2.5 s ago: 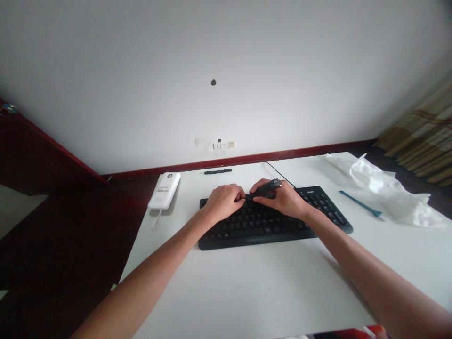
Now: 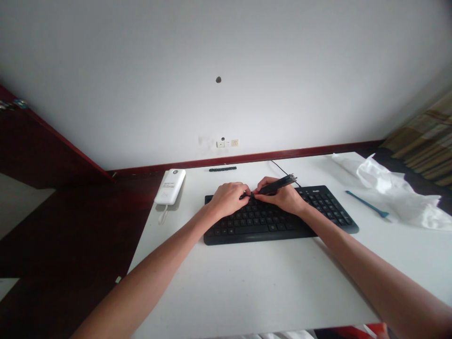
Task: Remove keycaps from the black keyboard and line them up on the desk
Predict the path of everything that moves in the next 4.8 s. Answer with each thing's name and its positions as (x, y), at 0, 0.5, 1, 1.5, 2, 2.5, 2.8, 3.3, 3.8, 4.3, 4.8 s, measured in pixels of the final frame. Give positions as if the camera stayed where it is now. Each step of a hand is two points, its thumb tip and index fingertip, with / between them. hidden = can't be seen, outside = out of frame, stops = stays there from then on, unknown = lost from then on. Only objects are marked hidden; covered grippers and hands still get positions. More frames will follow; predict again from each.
black prying tool with thin metal tip: (276, 185) (275, 189) (273, 191) (273, 184) (276, 183) (273, 182) (268, 180) (258, 171) (272, 159) (236, 169) (221, 168)
left hand: (247, 197)/(250, 196) (249, 198)/(248, 196) (248, 196)/(249, 196) (249, 197)/(249, 196) (247, 197)/(248, 198) (248, 198)/(248, 197) (248, 198)/(248, 196) (248, 198)/(248, 197) (256, 197)/(253, 182) (242, 170)/(242, 169) (222, 164)/(223, 171)
right hand: (256, 197)/(258, 192) (257, 197)/(257, 194) (256, 196)/(257, 193) (253, 193)/(258, 190) (256, 196)/(259, 191) (254, 197)/(256, 191) (253, 196)/(254, 190) (251, 194)/(254, 188) (257, 178)/(258, 172) (252, 186)/(249, 180) (251, 196)/(247, 197)

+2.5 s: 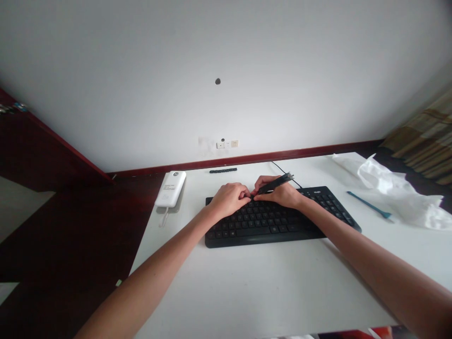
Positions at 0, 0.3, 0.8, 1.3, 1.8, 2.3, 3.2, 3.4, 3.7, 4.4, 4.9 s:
black prying tool with thin metal tip: (275, 184) (270, 182) (259, 173) (273, 161) (237, 171) (222, 170) (217, 172) stops
small black keycap: hidden hidden hidden hidden hidden (249, 199) (255, 197) (254, 196) (249, 177) (241, 169) (240, 168)
left hand: (250, 199)/(249, 199) (250, 200)/(250, 198) (250, 200)/(249, 199) (258, 199)/(255, 184) (244, 173)/(243, 171) (223, 166)/(224, 173) (221, 169)/(221, 177) stops
right hand: (256, 199)/(258, 192) (254, 198)/(255, 192) (253, 196)/(255, 189) (258, 180)/(259, 174) (253, 188)/(250, 182) (253, 198)/(249, 199) (260, 199)/(250, 199) (259, 196)/(249, 197) (253, 177)/(246, 177) (244, 170)/(241, 166) (244, 169)/(239, 165)

